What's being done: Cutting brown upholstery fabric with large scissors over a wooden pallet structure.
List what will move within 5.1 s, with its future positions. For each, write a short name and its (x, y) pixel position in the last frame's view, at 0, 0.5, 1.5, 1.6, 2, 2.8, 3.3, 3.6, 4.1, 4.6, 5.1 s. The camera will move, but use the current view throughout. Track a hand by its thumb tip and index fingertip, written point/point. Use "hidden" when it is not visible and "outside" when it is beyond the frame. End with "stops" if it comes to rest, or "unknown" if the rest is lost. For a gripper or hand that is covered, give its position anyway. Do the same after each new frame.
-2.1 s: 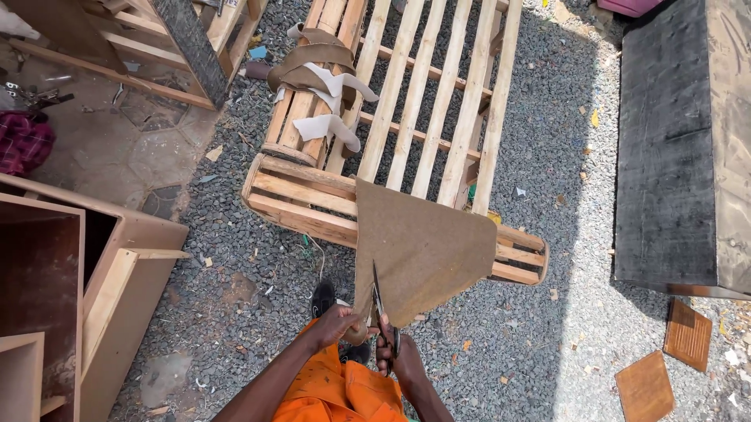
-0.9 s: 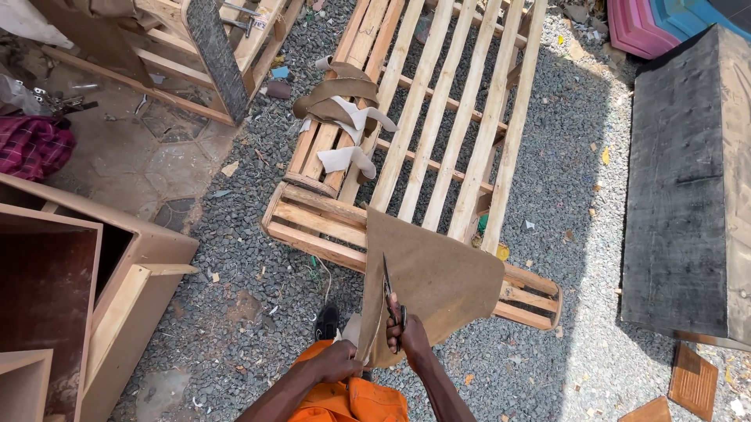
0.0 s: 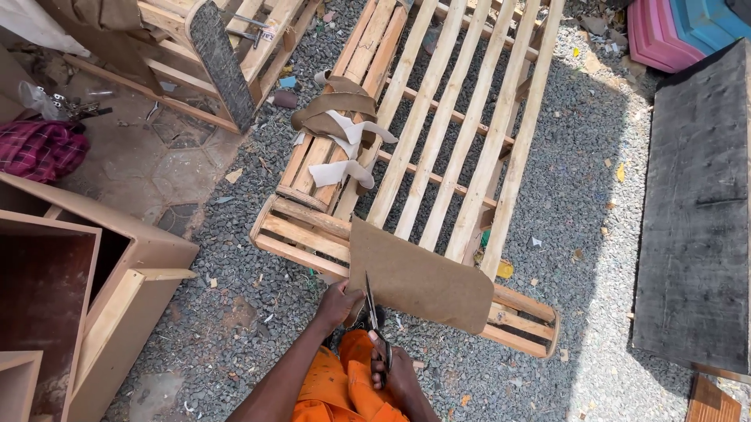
large black-handled scissors: (375, 322) (376, 303) (363, 260) (360, 258) (356, 253) (351, 262) (349, 261) (354, 255) (353, 251) (362, 238) (399, 202)
large brown fabric piece: (419, 279) (420, 277) (406, 269) (403, 268) (398, 267) (399, 264) (397, 263) (400, 265) (402, 266) (404, 267) (395, 270)
narrow brown fabric strip: hidden hidden hidden hidden hidden hidden hidden hidden (338, 260) (347, 253) (377, 230)
left hand: (365, 293)/(365, 288) (367, 290)/(367, 297) (343, 297)/(332, 298) (340, 297)/(328, 300) (327, 305)/(323, 308) (344, 247)/(334, 255) (342, 262)/(328, 266) (339, 271)/(326, 279) (331, 278)/(316, 286) (337, 276)/(330, 285) (360, 244)/(348, 255)
right hand: (374, 333)/(375, 360) (382, 301)/(374, 338) (365, 258)/(369, 288) (365, 255)/(360, 286) (354, 250)/(361, 278) (353, 268)/(350, 298) (356, 260)/(349, 291) (361, 252)/(344, 284) (356, 250)/(356, 279) (370, 233)/(366, 254) (410, 195)/(388, 225)

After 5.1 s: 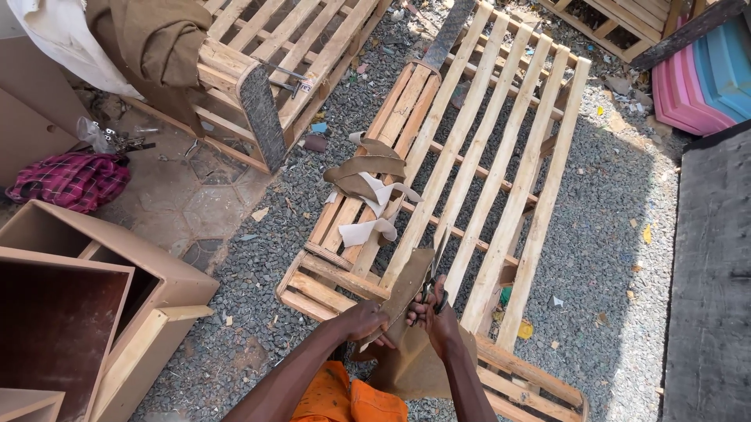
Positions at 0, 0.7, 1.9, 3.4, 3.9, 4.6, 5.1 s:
large black-handled scissors: (432, 281) (500, 303) (491, 384) (497, 388) (493, 392) outside outside
large brown fabric piece: (422, 363) (422, 363) (422, 363) (450, 328) (455, 385) outside (583, 413)
narrow brown fabric strip: (402, 293) (358, 205) (369, 179) stops
left hand: (389, 318)/(377, 330) (402, 134)/(392, 149) (332, 298)/(331, 299) (423, 372)/(403, 336) outside/(438, 411) (439, 391)/(434, 384) (528, 276)/(524, 278)
right hand: (443, 276)/(419, 303) (510, 311)/(482, 323) (460, 384)/(460, 404) (471, 407)/(476, 412) (467, 415)/(471, 411) outside outside

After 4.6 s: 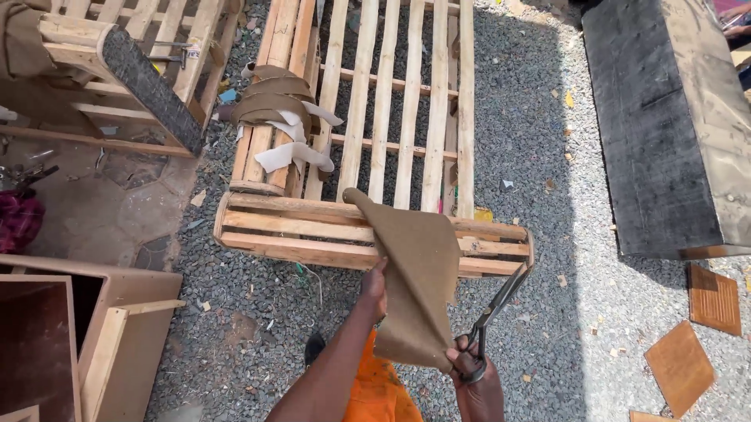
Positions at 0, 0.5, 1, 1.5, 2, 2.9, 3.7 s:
large black-handled scissors: (488, 314) (634, 266) (443, 290) (435, 314) outside outside outside
large brown fabric piece: (415, 279) (477, 204) (426, 221) (401, 277) (397, 287) (398, 322) (400, 305)
left hand: (388, 258)/(387, 260) (424, 121)/(422, 126) (378, 204)/(376, 215) (372, 364)/(373, 343) (363, 402)/(362, 399) outside outside/(347, 398)
right hand: (451, 350)/(460, 344) (567, 295)/(577, 290) (411, 320)/(420, 321) (405, 340)/(412, 341) outside outside outside

